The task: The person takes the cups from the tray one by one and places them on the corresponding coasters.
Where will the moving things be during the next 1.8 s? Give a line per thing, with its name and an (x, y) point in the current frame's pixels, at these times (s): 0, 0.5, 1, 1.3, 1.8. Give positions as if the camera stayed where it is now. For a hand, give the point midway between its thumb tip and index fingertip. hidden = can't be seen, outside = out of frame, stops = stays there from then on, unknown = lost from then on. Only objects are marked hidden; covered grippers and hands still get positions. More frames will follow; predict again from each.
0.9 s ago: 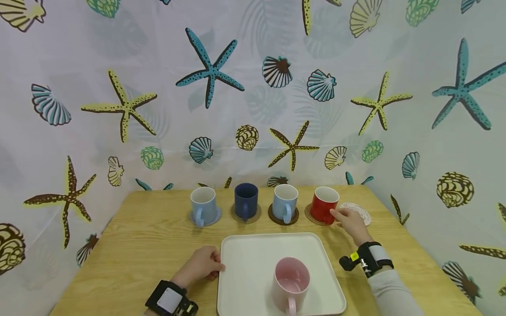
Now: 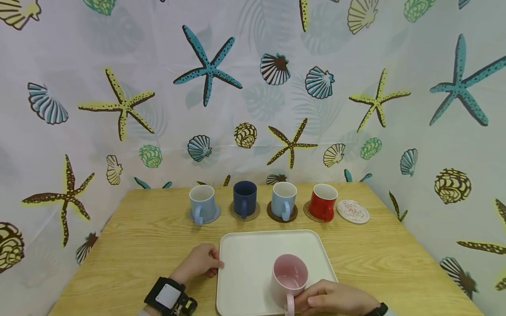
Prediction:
pink mug: (289, 282) (294, 281) (301, 273) (323, 244) hidden
right hand: (298, 293) (304, 300) (324, 276) (346, 250) unknown

